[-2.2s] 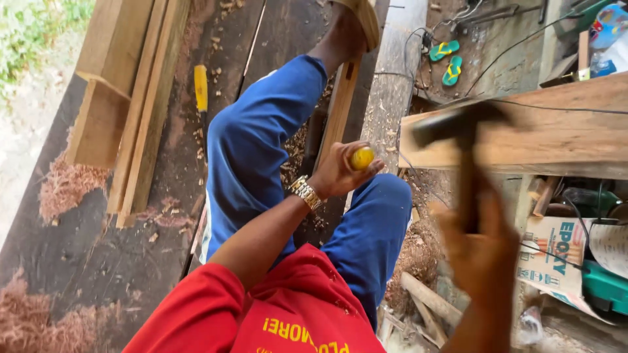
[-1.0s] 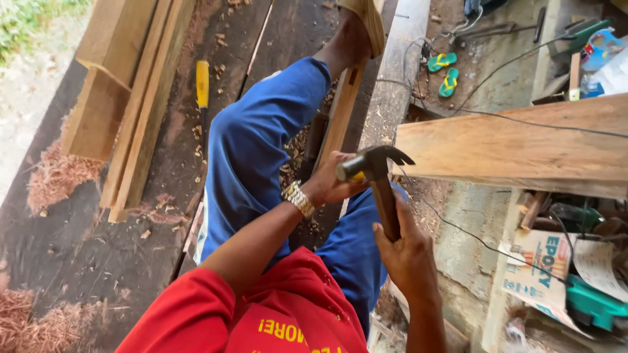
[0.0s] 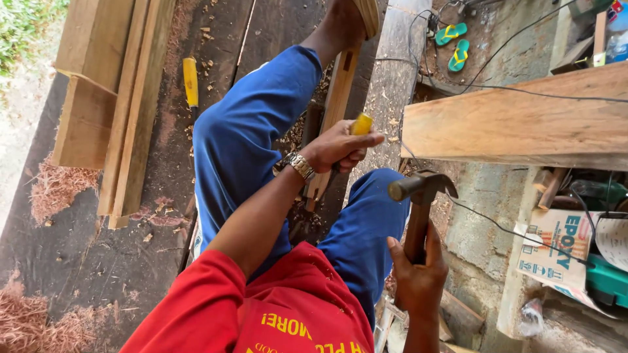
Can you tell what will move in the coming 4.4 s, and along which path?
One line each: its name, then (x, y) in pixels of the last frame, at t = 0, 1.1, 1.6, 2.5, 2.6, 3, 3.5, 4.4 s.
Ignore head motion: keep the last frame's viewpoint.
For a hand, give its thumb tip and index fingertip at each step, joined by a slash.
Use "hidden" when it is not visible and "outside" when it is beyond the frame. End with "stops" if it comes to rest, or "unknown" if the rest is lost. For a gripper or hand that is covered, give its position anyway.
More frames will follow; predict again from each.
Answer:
claw hammer with wooden handle: (419, 215) (419, 214) (592, 226) (560, 236) (557, 237) (403, 174) (371, 186) (420, 206)
yellow-handled chisel: (359, 127) (369, 144) (355, 143) (358, 154) (362, 154) (351, 161) (345, 172) (353, 118)
left hand: (379, 136)/(366, 142) (390, 154)/(381, 152) (379, 152)/(367, 151) (380, 160)/(366, 157) (382, 160)/(368, 156) (375, 163)/(366, 160) (369, 176)/(361, 171) (376, 126)/(362, 132)
right hand: (391, 242)/(421, 218) (391, 241)/(425, 214) (517, 214)/(575, 193) unknown

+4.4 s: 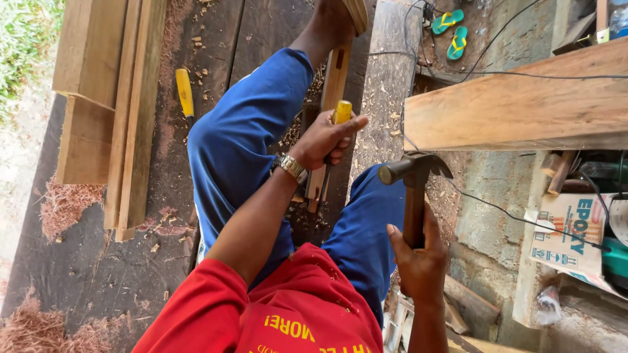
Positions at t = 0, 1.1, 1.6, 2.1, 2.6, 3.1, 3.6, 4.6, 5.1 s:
claw hammer with wooden handle: (415, 198) (413, 201) (469, 180) (550, 186) (548, 236) (378, 166) (386, 164) (393, 224) (391, 221)
yellow-handled chisel: (341, 116) (354, 136) (353, 139) (351, 141) (348, 145) (345, 155) (347, 153) (343, 116) (326, 117)
left hand: (364, 121)/(351, 128) (377, 142)/(363, 142) (376, 146)/(365, 145) (376, 144)/(359, 144) (371, 148)/(359, 149) (368, 154)/(361, 151) (366, 159)/(355, 155) (363, 118)/(349, 126) (352, 121)/(340, 125)
right hand: (390, 230)/(418, 202) (386, 232)/(417, 203) (430, 209)/(473, 180) (522, 181)/(504, 182) (453, 212)/(478, 169) (378, 206)/(397, 160) (395, 199)/(421, 164) (371, 245)/(399, 222) (370, 245)/(396, 222)

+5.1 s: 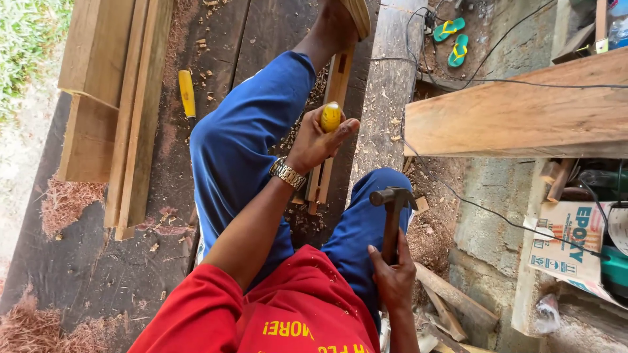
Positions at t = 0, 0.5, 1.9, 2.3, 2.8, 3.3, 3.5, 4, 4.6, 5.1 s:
claw hammer with wooden handle: (391, 225) (389, 226) (483, 136) (392, 155) (564, 165) (396, 180) (409, 192) (389, 212) (383, 213) (384, 214)
yellow-handled chisel: (330, 120) (340, 124) (351, 145) (350, 147) (344, 150) (342, 200) (341, 201) (349, 120) (329, 119) (344, 122)
left hand: (356, 124)/(343, 128) (365, 130)/(355, 132) (372, 150)/(362, 148) (357, 140)/(358, 144) (368, 152)/(352, 154) (361, 203)/(346, 202) (361, 191)/(347, 194) (368, 125)/(357, 131) (354, 123)/(340, 128) (367, 122)/(357, 123)
right hand: (370, 249)/(397, 226) (369, 249)/(395, 225) (443, 201)/(476, 158) (434, 189)/(447, 174) (451, 179)/(526, 148) (378, 217)/(406, 182) (384, 219)/(414, 191) (370, 235)/(396, 211) (366, 235)/(390, 212) (365, 236)/(389, 212)

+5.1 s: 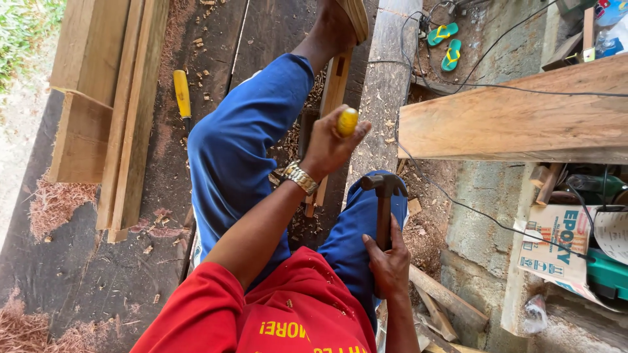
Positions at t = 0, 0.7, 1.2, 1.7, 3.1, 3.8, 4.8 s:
claw hammer with wooden handle: (384, 216) (479, 179) (414, 144) (582, 218) (385, 190) (391, 221) (395, 222)
yellow-handled chisel: (346, 124) (352, 132) (357, 136) (353, 140) (307, 235) (342, 140) (329, 120)
left hand: (370, 124)/(360, 125) (378, 138)/(360, 137) (376, 144)/(362, 135) (377, 145)/(359, 147) (339, 226)/(321, 228) (369, 142)/(357, 150) (355, 124)/(342, 131)
right hand: (365, 238)/(389, 214) (440, 212)/(486, 179) (428, 192)/(427, 163) (514, 156)/(551, 151) (367, 220)/(392, 197) (367, 236)/(383, 221) (371, 237)/(388, 221)

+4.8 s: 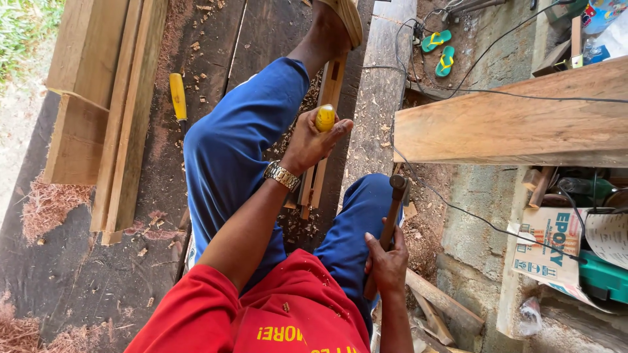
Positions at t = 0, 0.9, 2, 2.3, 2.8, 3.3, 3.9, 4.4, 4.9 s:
claw hammer with wooden handle: (391, 221) (585, 209) (356, 146) (425, 116) (343, 166) (379, 201) (389, 212) stops
yellow-handled chisel: (325, 120) (345, 134) (316, 136) (311, 139) (302, 147) (317, 255) (332, 132) (319, 130) (324, 132)
left hand: (350, 123)/(337, 131) (370, 142)/(354, 142) (332, 143)/(331, 130) (336, 143)/(320, 151) (322, 154)/(317, 144) (343, 236)/(322, 235) (355, 135)/(341, 144) (346, 132)/(330, 140) (351, 134)/(334, 141)
right hand: (366, 235)/(383, 220) (625, 180)/(608, 201) (366, 188)/(378, 138) (401, 162)/(457, 110) (342, 207)/(365, 159) (358, 222)/(382, 207) (368, 231)/(387, 219) stops

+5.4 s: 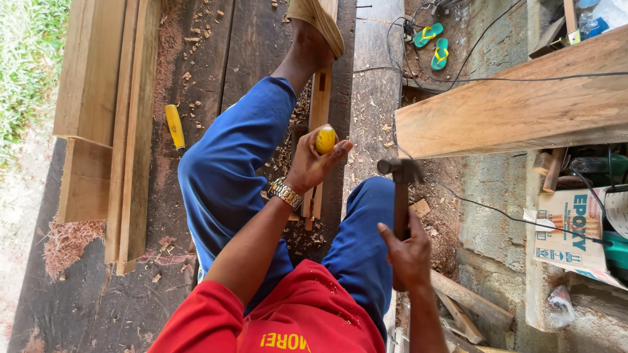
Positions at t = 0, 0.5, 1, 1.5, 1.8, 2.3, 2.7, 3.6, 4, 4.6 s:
claw hammer with wooden handle: (401, 201) (572, 161) (414, 128) (357, 162) (452, 120) (359, 175) (388, 216) (396, 220) stops
yellow-handled chisel: (325, 140) (329, 142) (328, 149) (326, 152) (328, 149) (327, 167) (319, 253) (313, 125) (309, 124) (327, 134)
left hand: (350, 147)/(340, 149) (354, 145)/(341, 148) (352, 149)/(342, 152) (350, 151)/(343, 150) (352, 152)/(336, 160) (346, 165)/(343, 154) (346, 231)/(325, 237) (338, 127)/(327, 131) (334, 126)/(324, 130) (351, 141)/(342, 144)
right hand: (380, 226)/(403, 208) (573, 130)/(581, 137) (410, 172)/(433, 127) (385, 184)/(398, 144) (430, 167)/(462, 119) (367, 207)/(376, 162) (370, 237)/(389, 218) (374, 237)/(397, 222) stops

